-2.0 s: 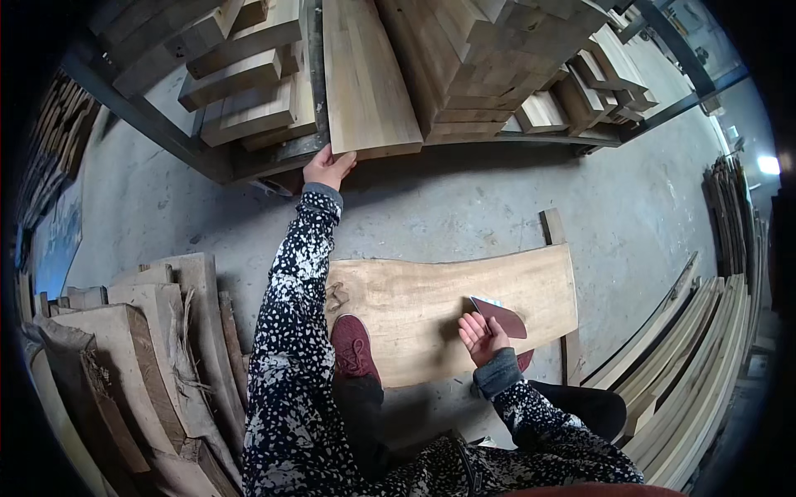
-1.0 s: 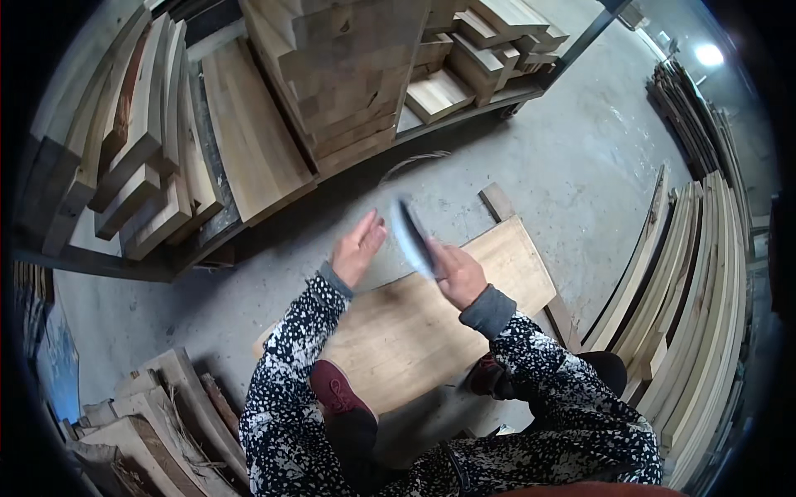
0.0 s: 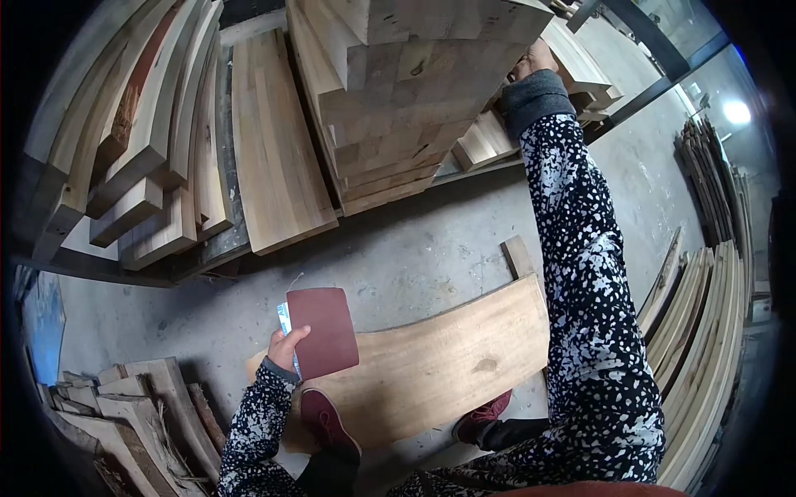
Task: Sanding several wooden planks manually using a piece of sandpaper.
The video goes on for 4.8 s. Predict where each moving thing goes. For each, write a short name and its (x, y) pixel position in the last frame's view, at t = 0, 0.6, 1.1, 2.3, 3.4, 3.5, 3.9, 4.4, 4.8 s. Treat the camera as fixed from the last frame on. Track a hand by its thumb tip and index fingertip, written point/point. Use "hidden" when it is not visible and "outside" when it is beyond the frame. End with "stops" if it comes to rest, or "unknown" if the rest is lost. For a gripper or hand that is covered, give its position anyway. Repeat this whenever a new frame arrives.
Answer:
maroon sandpaper sheet: (351, 338) (360, 353) (420, 305) hidden outside outside (491, 479) (463, 448) (329, 494)
pale laminated wooden plank: (549, 71) (561, 84) (641, 172) (485, 483) (463, 479) (465, 482) (469, 484) (425, 447) (398, 403)
right hand: (524, 32)/(527, 46) (579, 116)/(566, 115) (605, 224)/(587, 206) (493, 467)/(472, 453) outside/(404, 489) outside/(403, 491) (507, 489)/(500, 479) (480, 459)/(478, 449) outside

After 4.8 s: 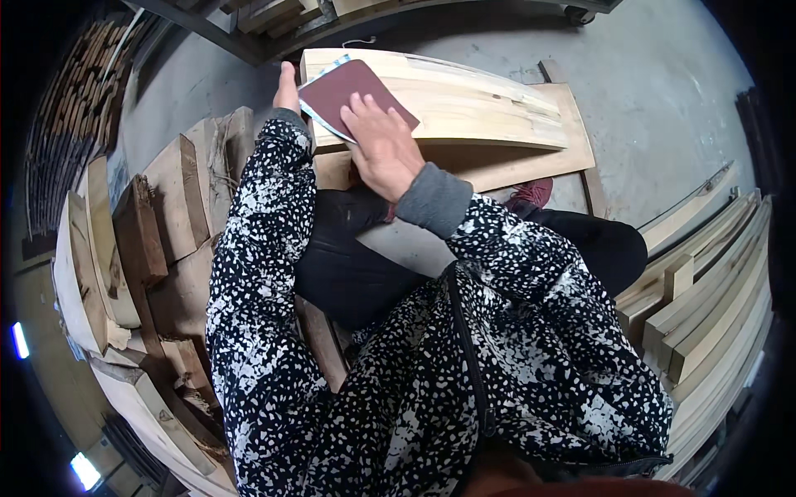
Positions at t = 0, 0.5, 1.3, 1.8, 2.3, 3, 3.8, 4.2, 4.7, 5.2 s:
maroon sandpaper sheet: (354, 99) (475, 113) (363, 65) (528, 100) (471, 72) (532, 90) (531, 102) (439, 98) (562, 128) (424, 116)
pale laminated wooden plank: (433, 103) (429, 103) (434, 99) (428, 94) (428, 110) (422, 119) (430, 112) (441, 111) (441, 113) (433, 110)
left hand: (285, 61)/(309, 73) (275, 67)/(308, 81) (274, 60)/(320, 76) (283, 58)/(316, 77) (268, 71)/(296, 86) (249, 80)/(272, 95) (252, 75)/(275, 91) (254, 72)/(279, 87) (263, 70)/(285, 85) (267, 65)/(289, 83)
right hand: (371, 139)/(358, 105) (474, 140)/(468, 117) (356, 99)/(352, 73) (510, 106)/(512, 97) (467, 95)/(463, 75) (527, 105)/(525, 91) (522, 113)/(523, 100) (427, 125)/(424, 104) (554, 132)/(557, 125) (435, 152)/(426, 126)

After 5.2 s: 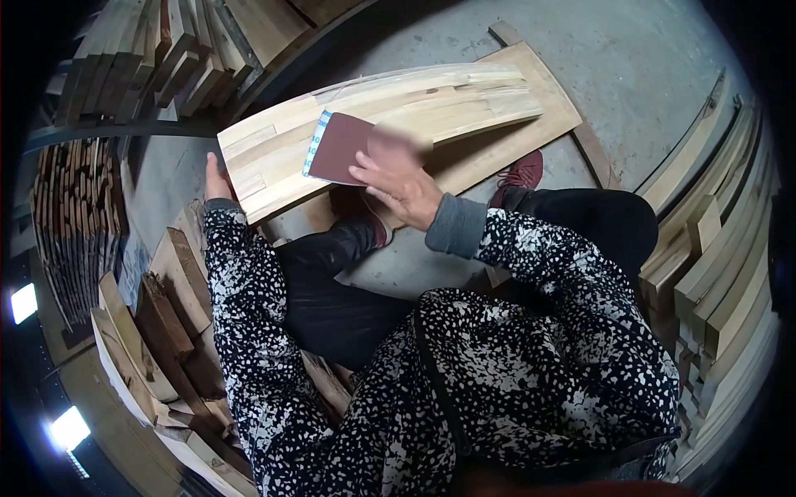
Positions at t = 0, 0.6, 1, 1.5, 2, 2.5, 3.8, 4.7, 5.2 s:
maroon sandpaper sheet: (354, 150) (458, 101) (530, 99) (304, 181) (291, 171) (419, 109) (299, 170) (407, 115) (258, 155)
pale laminated wooden plank: (379, 128) (383, 127) (384, 126) (370, 122) (353, 121) (343, 125) (360, 118) (352, 130) (373, 122)
left hand: (207, 153)/(237, 156) (199, 158)/(227, 160) (209, 148)/(240, 149) (216, 142)/(247, 142) (204, 136)/(252, 132) (194, 142)/(250, 134) (211, 142)/(243, 136) (206, 148)/(249, 145) (205, 151)/(250, 142)
right hand: (378, 181)/(360, 159) (451, 125)/(447, 107) (518, 111)/(519, 100) (326, 216)/(305, 194) (323, 215)/(283, 178) (435, 154)/(403, 116) (354, 189)/(304, 179) (417, 151)/(407, 115) (275, 196)/(253, 161)

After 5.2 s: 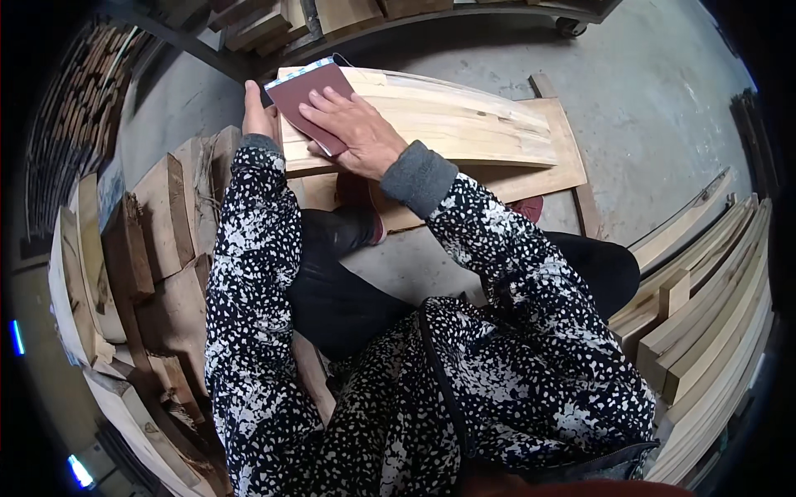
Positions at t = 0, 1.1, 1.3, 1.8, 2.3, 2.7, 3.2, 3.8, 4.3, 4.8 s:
maroon sandpaper sheet: (313, 104) (553, 140) (487, 98) (545, 161) (427, 32) (470, 104) (567, 162) (536, 114) (531, 115) (560, 140)
pale laminated wooden plank: (420, 121) (423, 135) (410, 137) (426, 125) (421, 116) (454, 138) (477, 143) (474, 125) (457, 124) (465, 126)
left hand: (251, 82)/(295, 94) (302, 110)/(294, 118) (287, 110)/(281, 120) (304, 103)/(292, 105) (355, 121)/(320, 72) (368, 147)/(336, 78) (372, 154)/(341, 74) (340, 138)/(301, 54) (301, 127)/(267, 63) (317, 133)/(273, 63)
right hand: (314, 151)/(306, 108) (533, 141)/(542, 136) (475, 114)/(481, 97) (527, 156)/(537, 156) (441, 68)/(440, 22) (474, 150)/(478, 97) (555, 176)/(562, 142) (504, 155)/(526, 112) (520, 144)/(526, 110) (557, 171)/(561, 137)

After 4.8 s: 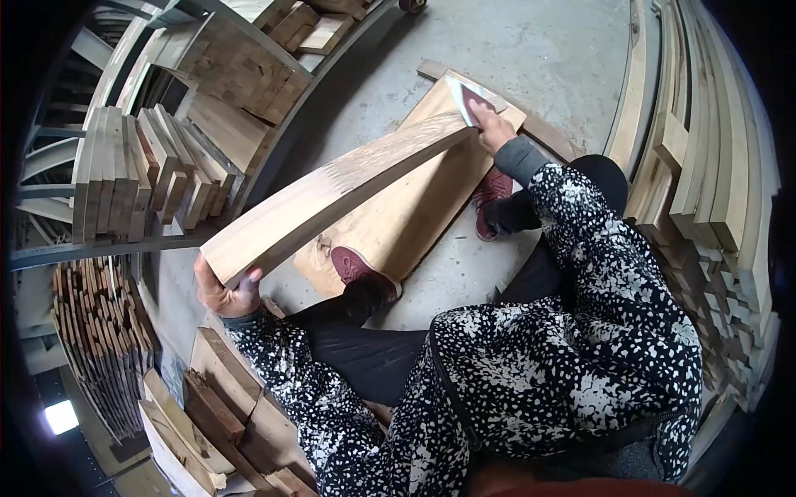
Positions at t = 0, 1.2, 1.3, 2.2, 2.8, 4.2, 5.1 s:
maroon sandpaper sheet: (470, 104) (442, 96) (369, 126) (505, 95) (303, 188) (384, 179) (280, 228)
left hand: (257, 269)/(207, 243) (232, 261)/(200, 241) (233, 261)/(199, 239) (244, 269)/(201, 251) (257, 264)/(217, 241) (228, 219)/(249, 218) (206, 223)/(255, 207)
right hand: (490, 131)/(470, 101) (459, 122)/(428, 94) (398, 152)/(354, 123) (503, 115)/(495, 90) (345, 215)/(298, 203) (405, 209)/(377, 181) (303, 250)/(269, 229)

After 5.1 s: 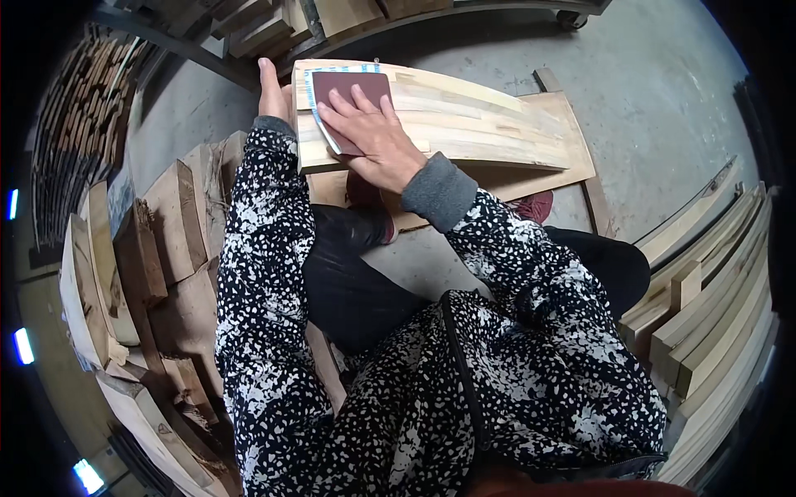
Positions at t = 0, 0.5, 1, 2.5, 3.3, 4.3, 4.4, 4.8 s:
maroon sandpaper sheet: (350, 109) (484, 89) (503, 94) (534, 144) (521, 135) (455, 113) (475, 110) (544, 126)
pale laminated wooden plank: (429, 119) (419, 113) (425, 116) (424, 131) (419, 126) (425, 139) stops
left hand: (264, 56)/(320, 75) (267, 52)/(304, 74) (274, 56)/(306, 75) (275, 69)/(295, 81) (276, 70)/(290, 82) (270, 78)/(294, 91) (265, 80)/(290, 93) (265, 75)/(287, 89)
right hand: (355, 147)/(338, 104) (453, 97)/(464, 80) (482, 109)/(491, 87) (503, 148)/(517, 130) (483, 130)/(501, 115) (442, 157)/(441, 114) (464, 150)/(463, 111) (518, 117)/(535, 111)

